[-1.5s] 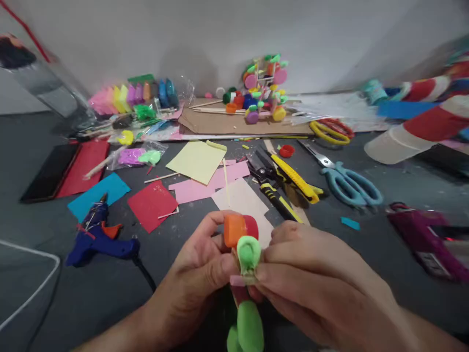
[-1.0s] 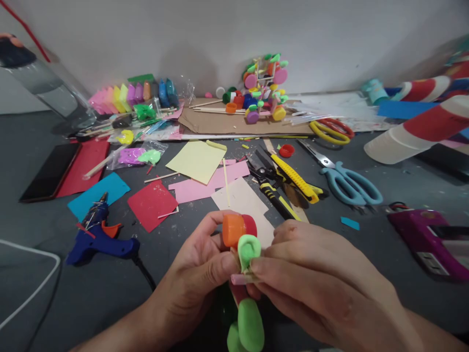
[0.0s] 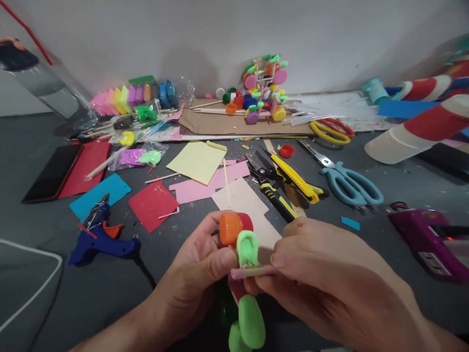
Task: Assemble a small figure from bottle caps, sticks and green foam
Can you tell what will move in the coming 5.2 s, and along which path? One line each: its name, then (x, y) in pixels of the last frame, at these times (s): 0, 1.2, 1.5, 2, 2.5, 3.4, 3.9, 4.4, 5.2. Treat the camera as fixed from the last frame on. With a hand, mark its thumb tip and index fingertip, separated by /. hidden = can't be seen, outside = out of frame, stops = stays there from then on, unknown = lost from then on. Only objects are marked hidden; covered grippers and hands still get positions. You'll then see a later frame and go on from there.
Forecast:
toy bike figure of bottle caps, sticks and green foam: (241, 279) (243, 277) (243, 279) (242, 269) (239, 271) (240, 274) (243, 280) (250, 278) (249, 282)
left hand: (245, 240)/(244, 233) (251, 242)/(246, 229) (254, 246)/(245, 232) (232, 243)/(240, 224) (233, 244)/(239, 230) (244, 256)/(237, 221) (242, 247)/(255, 232) (266, 256)/(251, 231) (258, 255)/(252, 232)
right hand: (257, 273)/(263, 279) (254, 277)/(250, 267) (254, 277)/(244, 270) (262, 256)/(251, 260) (248, 252)/(251, 275) (251, 269)/(244, 272) (268, 244)/(261, 235) (266, 253)/(257, 253) (266, 252)/(258, 262)

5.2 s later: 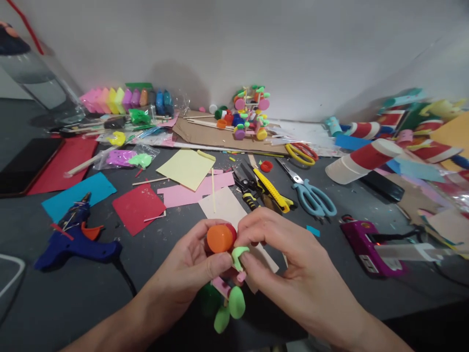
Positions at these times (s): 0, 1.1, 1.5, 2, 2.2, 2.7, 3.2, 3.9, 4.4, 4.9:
toy bike figure of bottle caps, sticks and green foam: (229, 275) (230, 278) (230, 278) (229, 270) (229, 270) (231, 276) (232, 281) (232, 280) (231, 282) (228, 255)
left hand: (238, 251)/(234, 233) (236, 253)/(237, 242) (234, 252)/(236, 241) (240, 252)/(230, 229) (243, 253)/(231, 229) (240, 256)/(236, 238) (243, 261)/(241, 245) (239, 255)/(242, 247) (236, 256)/(241, 246) (233, 256)/(222, 220)
right hand: (245, 249)/(238, 257) (244, 252)/(232, 248) (247, 250)/(243, 247) (244, 245)/(244, 257) (245, 245)/(244, 261) (244, 255)/(236, 259) (246, 260)/(239, 266) (249, 251)/(238, 255) (246, 265)/(239, 251) (235, 275)/(242, 259)

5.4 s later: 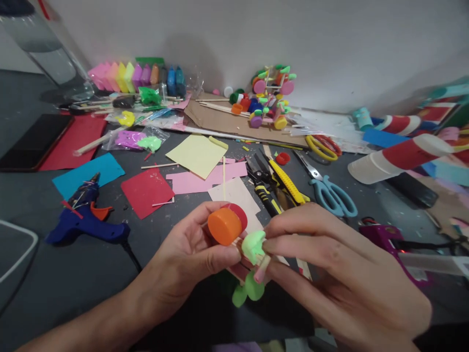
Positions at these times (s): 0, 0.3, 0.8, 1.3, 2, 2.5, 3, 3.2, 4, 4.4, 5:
toy bike figure of bottle caps, sticks and green foam: (243, 256) (244, 258) (247, 260) (248, 261) (248, 264) (249, 264) (247, 266) (243, 268) (242, 276) (235, 277) (230, 274)
left hand: (248, 250)/(240, 213) (246, 252)/(241, 214) (250, 254)/(241, 217) (249, 255)/(242, 220) (255, 258)/(244, 223) (253, 256)/(245, 222) (253, 252)/(250, 230) (243, 242)/(253, 230) (247, 241)/(266, 239) (247, 252)/(273, 239) (243, 238)/(275, 256)
right hand: (266, 258)/(264, 256) (264, 264)/(259, 259) (270, 270)/(267, 265) (266, 270)/(261, 264) (265, 271)/(259, 264) (261, 272)/(255, 259) (274, 271)/(271, 260) (281, 268)/(279, 257) (275, 235)/(272, 234) (277, 258)/(261, 233) (255, 278)/(244, 253)

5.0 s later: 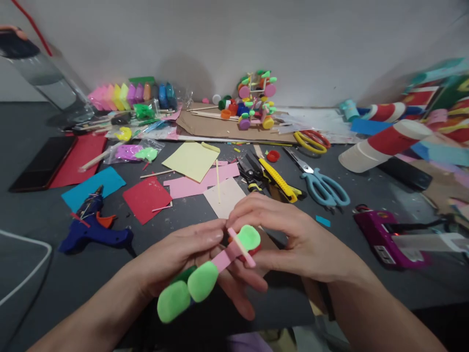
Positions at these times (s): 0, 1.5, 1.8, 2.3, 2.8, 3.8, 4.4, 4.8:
toy bike figure of bottle caps, sticks and green foam: (220, 261) (206, 229) (206, 231) (207, 233) (207, 236) (208, 237) (211, 239) (214, 247)
left hand: (230, 230)/(260, 243) (228, 236)/(243, 224) (231, 235)/(240, 237) (232, 235)/(239, 235) (231, 244)/(239, 235) (231, 248)/(241, 238) (241, 252)/(242, 233) (246, 261)/(244, 235)
right hand: (242, 263)/(231, 242) (242, 238)/(236, 235) (240, 243)/(236, 245) (239, 245)/(238, 245) (240, 249)/(238, 245) (241, 253)/(235, 246) (249, 235)/(249, 235) (249, 238)/(250, 252)

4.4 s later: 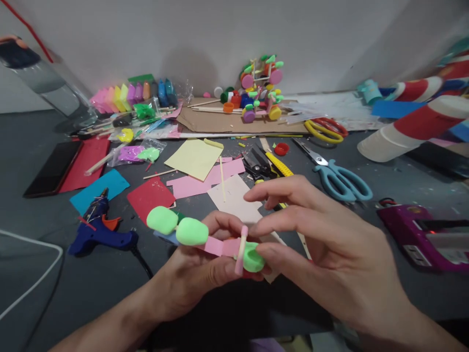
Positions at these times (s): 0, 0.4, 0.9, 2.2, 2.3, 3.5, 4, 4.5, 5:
left hand: (246, 260)/(247, 237) (252, 268)/(250, 238) (239, 260)/(241, 236) (237, 254)/(242, 239) (241, 260)/(244, 240) (245, 259)/(244, 236) (227, 245)/(238, 232) (235, 248)/(247, 239) (236, 250)/(247, 244)
right hand: (254, 241)/(254, 241) (254, 243)/(256, 259) (267, 220)/(260, 227) (261, 234)/(259, 244) (258, 235)/(270, 260) (252, 228)/(260, 245) (239, 255)/(245, 233) (259, 248)/(252, 251) (271, 245)/(257, 266)

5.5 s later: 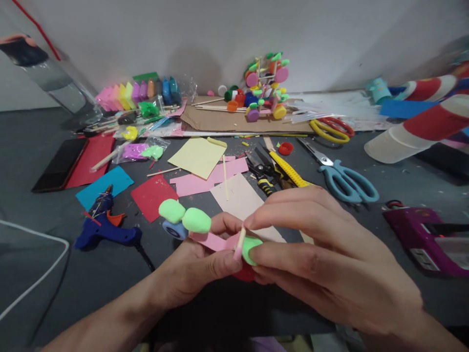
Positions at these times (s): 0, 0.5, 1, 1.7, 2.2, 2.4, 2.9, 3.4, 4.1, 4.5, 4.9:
toy bike figure of bottle caps, sticks and green foam: (213, 242) (213, 242) (209, 240) (206, 242) (208, 246) (208, 246) (207, 247) (204, 247) (194, 244) stops
left hand: (240, 250)/(247, 240) (238, 254)/(247, 237) (240, 252)/(245, 239) (239, 256)/(238, 232) (241, 261)/(239, 235) (241, 262)/(238, 235) (242, 266)/(238, 237) (241, 261)/(238, 233) (235, 252)/(230, 232) (233, 252)/(229, 226) (235, 255)/(231, 232)
right hand: (258, 255)/(254, 261) (258, 267)/(253, 249) (274, 233)/(260, 249) (248, 259)/(249, 241) (247, 262)/(244, 239) (240, 269)/(240, 235) (246, 263)/(239, 241) (253, 270)/(242, 236) (246, 262)/(232, 211) (233, 275)/(229, 208) (241, 277)/(231, 212)

